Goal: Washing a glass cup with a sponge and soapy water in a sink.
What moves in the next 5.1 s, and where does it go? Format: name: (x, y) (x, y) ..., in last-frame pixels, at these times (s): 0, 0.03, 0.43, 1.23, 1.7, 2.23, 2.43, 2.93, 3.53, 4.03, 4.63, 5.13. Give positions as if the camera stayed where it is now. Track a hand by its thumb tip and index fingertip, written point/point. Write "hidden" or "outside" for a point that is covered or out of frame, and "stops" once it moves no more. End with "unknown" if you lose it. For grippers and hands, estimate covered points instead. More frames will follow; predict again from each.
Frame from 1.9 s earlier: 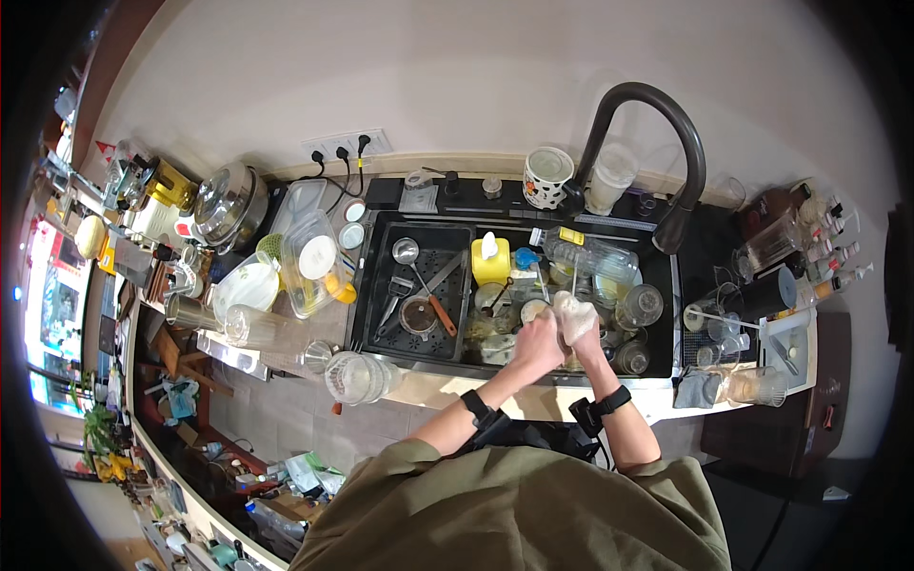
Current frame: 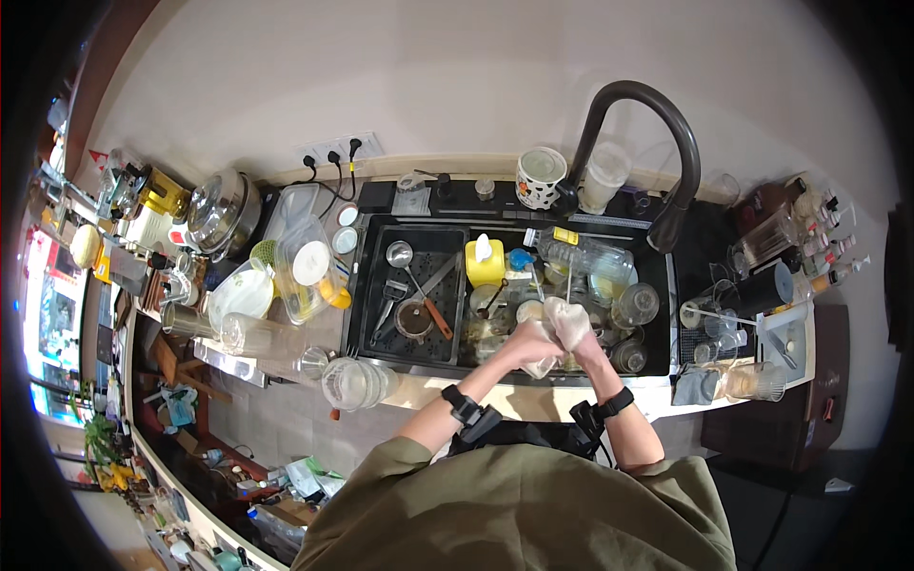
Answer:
small clear glass cup: (541, 358) (543, 351) (538, 350) (543, 328) (535, 336) (532, 337) (530, 330) (535, 342) (543, 359) (543, 357) (539, 358) (535, 358)
soapy reddish-brown sponge: (561, 320) (562, 321) (563, 314) (572, 327) (548, 356) (556, 351) (583, 352) (558, 317) (561, 332) (561, 325) (556, 324) (554, 326)
left hand: (555, 354)/(551, 342) (552, 358)/(545, 341) (559, 348)/(555, 347) (548, 346)/(543, 307) (524, 347)/(546, 320) (521, 333)/(534, 316) (530, 342)/(527, 313) (529, 315)/(547, 320) (558, 355)/(552, 326) (559, 344)/(563, 342) (557, 355)/(549, 339) (554, 351)/(551, 341)
right hand: (549, 312)/(551, 316) (548, 311)/(551, 316) (548, 314)/(552, 309) (566, 316)/(564, 311) (537, 370)/(533, 359) (541, 360)/(539, 353) (576, 366)/(571, 357) (542, 349)/(567, 305) (549, 335)/(551, 319) (557, 329)/(554, 319) (549, 330)/(547, 323) (548, 330)/(548, 321)

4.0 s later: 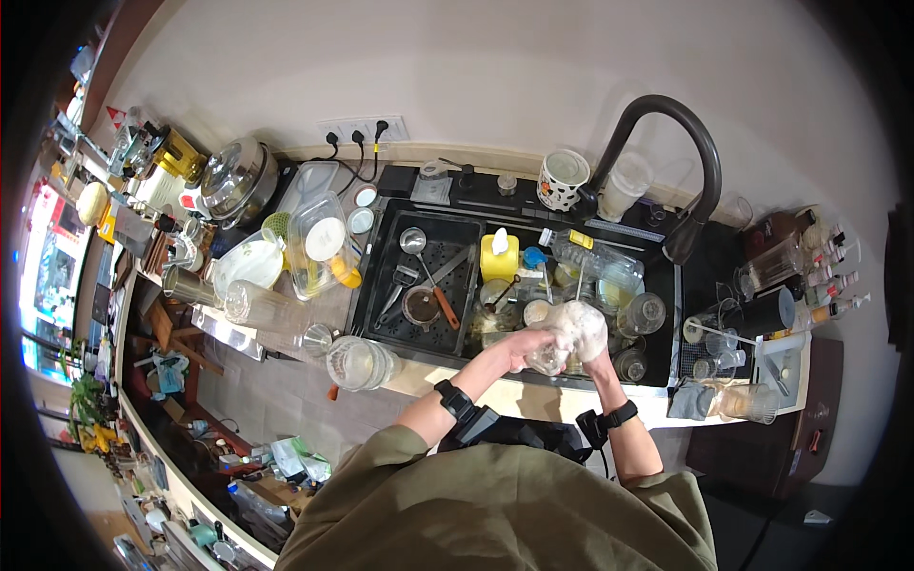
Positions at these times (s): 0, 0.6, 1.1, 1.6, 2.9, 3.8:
small clear glass cup: (548, 355) (543, 357) (539, 357) (542, 356) (427, 377) (419, 373)
soapy reddish-brown sponge: (570, 325) (562, 325) (561, 326) (562, 324) (576, 341) (599, 350)
left hand: (565, 344)/(568, 343) (561, 355)/(554, 339) (558, 352)/(555, 342) (558, 348)/(560, 347) (447, 378)/(423, 355) (558, 343)/(545, 331)
right hand: (566, 329)/(563, 319) (556, 330)/(554, 323) (554, 330)/(555, 322) (552, 335)/(551, 327) (581, 329)/(582, 333) (596, 341)/(605, 334)

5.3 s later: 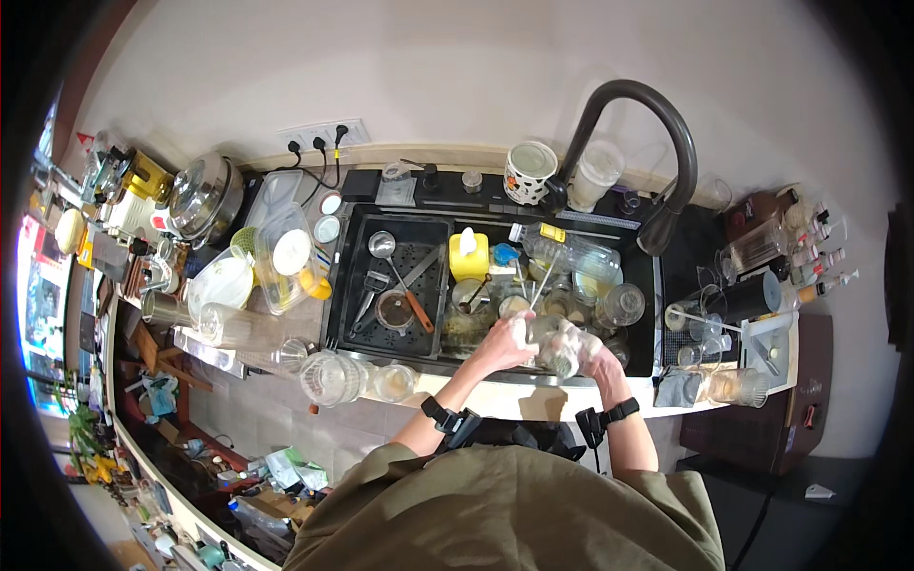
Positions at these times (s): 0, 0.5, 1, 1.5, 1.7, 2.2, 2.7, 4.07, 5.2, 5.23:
clear glass tumbler: (551, 347) (549, 321) (551, 328) (562, 327) (565, 326) (567, 336) (572, 360) (540, 309) (528, 321) (529, 322)
soapy reddish-brown sponge: (578, 344) (590, 320) (572, 332) (566, 341) (568, 345) (559, 361) (559, 382) (565, 345) (554, 350) (553, 351)
left hand: (538, 345)/(532, 313) (541, 354)/(527, 309) (525, 360)/(531, 312) (546, 365)/(546, 312) (537, 365)/(536, 318) (537, 369)/(542, 332) (527, 383)/(550, 351) (551, 309)/(562, 306) (517, 306)/(529, 295) (519, 306)/(531, 296)
right hand: (563, 327)/(554, 328) (616, 300)/(609, 308) (560, 331)/(564, 317) (557, 348)/(567, 329) (553, 352)/(560, 334) (539, 377)/(542, 358) (555, 357)/(546, 374) (546, 348)/(548, 347) (554, 316)/(533, 307) (542, 328)/(526, 315)

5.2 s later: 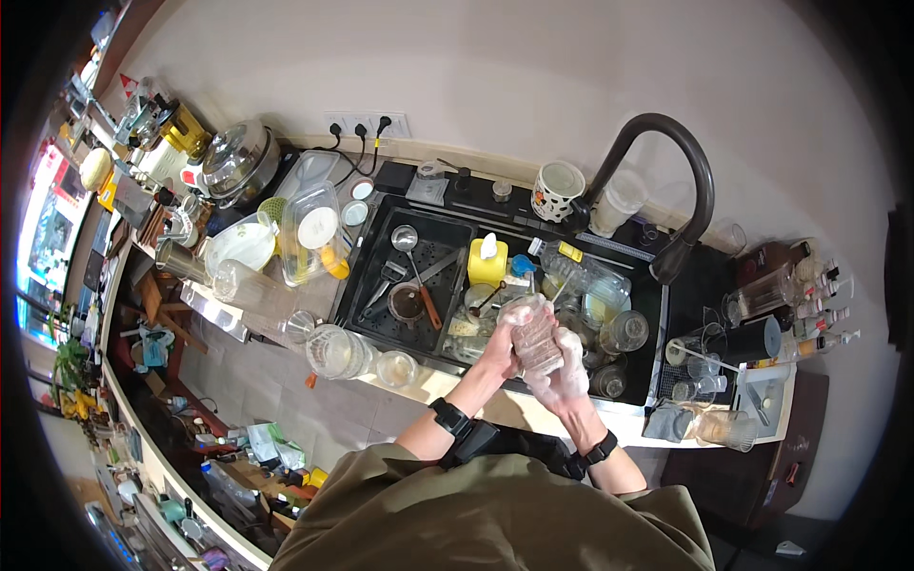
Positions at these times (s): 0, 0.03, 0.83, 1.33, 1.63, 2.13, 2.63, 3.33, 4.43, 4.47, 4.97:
clear glass tumbler: (533, 337) (533, 337) (539, 327) (543, 338) (540, 348) (539, 365) (531, 369) (534, 365) (525, 368) (526, 363) (522, 372)
soapy reddish-brown sponge: (556, 361) (555, 361) (567, 351) (572, 327) (559, 331) (562, 334) (555, 337) (550, 337) (541, 340) stops
left hand: (527, 314)/(540, 306) (529, 314)/(541, 307) (567, 330)/(540, 301) (554, 355)/(553, 331) (546, 362)/(538, 342) (553, 362)/(554, 354) (546, 357)/(550, 359) (547, 365)/(538, 354) stops
right hand: (561, 328)/(542, 317) (547, 338)/(534, 324) (574, 324)/(564, 328) (568, 317)/(570, 320) (547, 318)/(549, 323) (552, 318)/(552, 331) (542, 325)/(541, 336) (532, 331)/(535, 327) (525, 334)/(530, 337) stops

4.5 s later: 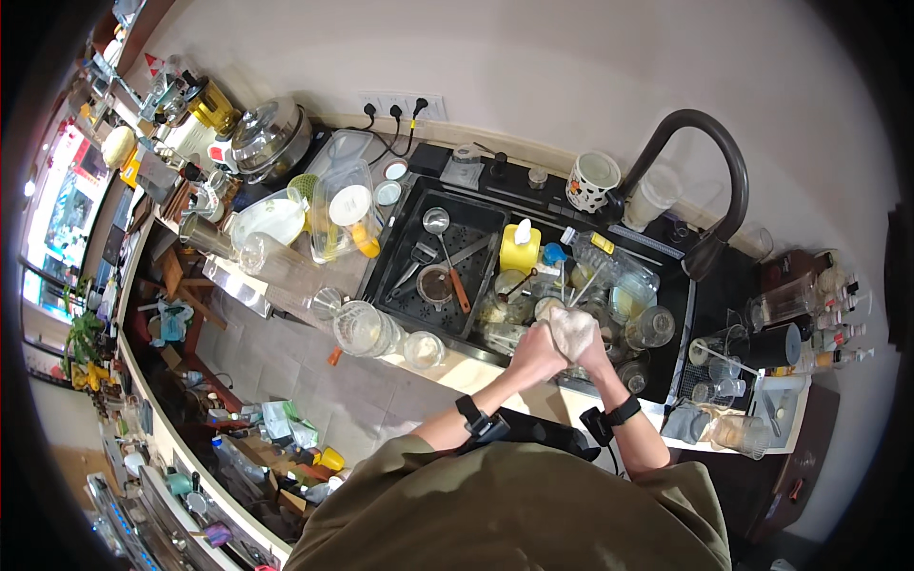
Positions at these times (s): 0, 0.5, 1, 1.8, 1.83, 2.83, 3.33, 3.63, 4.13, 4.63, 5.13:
clear glass tumbler: (553, 353) (548, 361) (544, 362) (543, 340) (542, 344) (544, 343) (543, 344) (537, 356) (536, 358) (531, 344) (480, 364)
left hand: (569, 357)/(557, 347) (566, 356)/(561, 348) (561, 351)/(565, 355) (552, 352)/(543, 336) (552, 352)/(542, 335) (554, 349)/(540, 337) (554, 352)/(541, 339) (551, 341)/(560, 345) (552, 358)/(546, 345) (544, 359)/(524, 324) (503, 376)/(480, 342)
right hand: (555, 319)/(559, 325) (553, 317)/(556, 326) (559, 318)/(554, 322) (539, 318)/(545, 316) (540, 318)/(546, 316) (538, 316)/(542, 319) (536, 313)/(542, 317) (550, 302)/(552, 319) (538, 312)/(542, 322) (535, 327)/(538, 323) (599, 312)/(598, 315)

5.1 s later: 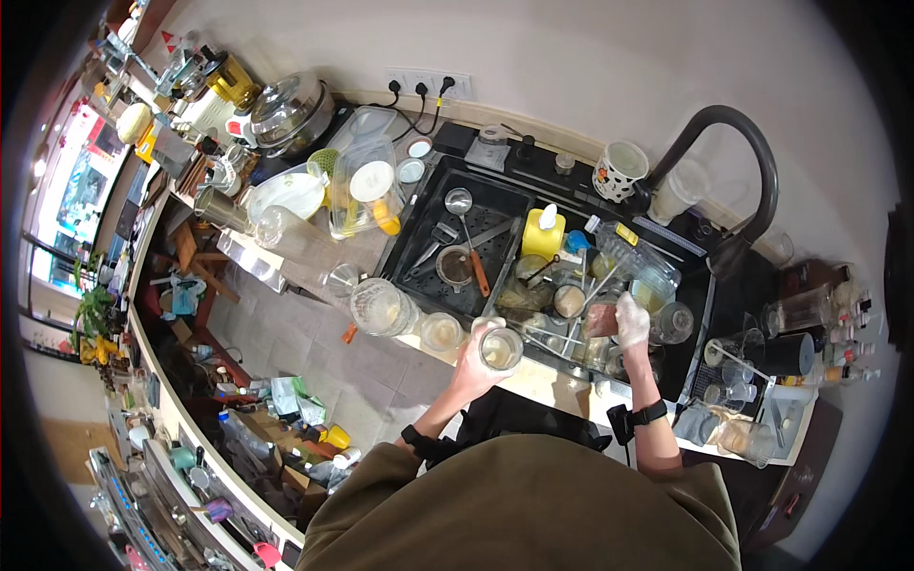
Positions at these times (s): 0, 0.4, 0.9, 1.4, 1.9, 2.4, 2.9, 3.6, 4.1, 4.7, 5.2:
clear glass tumbler: (498, 350) (492, 357) (479, 347) stops
clear drinking glass: hidden hidden hidden (601, 352) (601, 352) (578, 358) (609, 342) (614, 327) (605, 334) (609, 337) (614, 339)
soapy reddish-brown sponge: (604, 318) (600, 333) (611, 338) (626, 360) (643, 369) (645, 377) (649, 368) (632, 351) (617, 354) (614, 362) (625, 366)
left hand: (520, 363)/(499, 327) (509, 368)/(496, 333) (498, 359)/(491, 335) (565, 363)/(552, 334) (603, 346)/(589, 333) (591, 349)/(575, 342) (617, 340)/(607, 316) (596, 305)/(594, 299) (595, 308)/(586, 309) (605, 314)/(589, 321) (624, 317)/(613, 306)
right hand: (619, 304)/(618, 307) (600, 318)/(606, 318) (615, 331)/(620, 329) (627, 364)/(634, 359) (639, 372)/(641, 368) (642, 375)/(644, 376) (656, 362)/(649, 368) (637, 348)/(627, 352) (616, 348)/(614, 336) (611, 362)/(609, 363) (645, 334)/(627, 332)

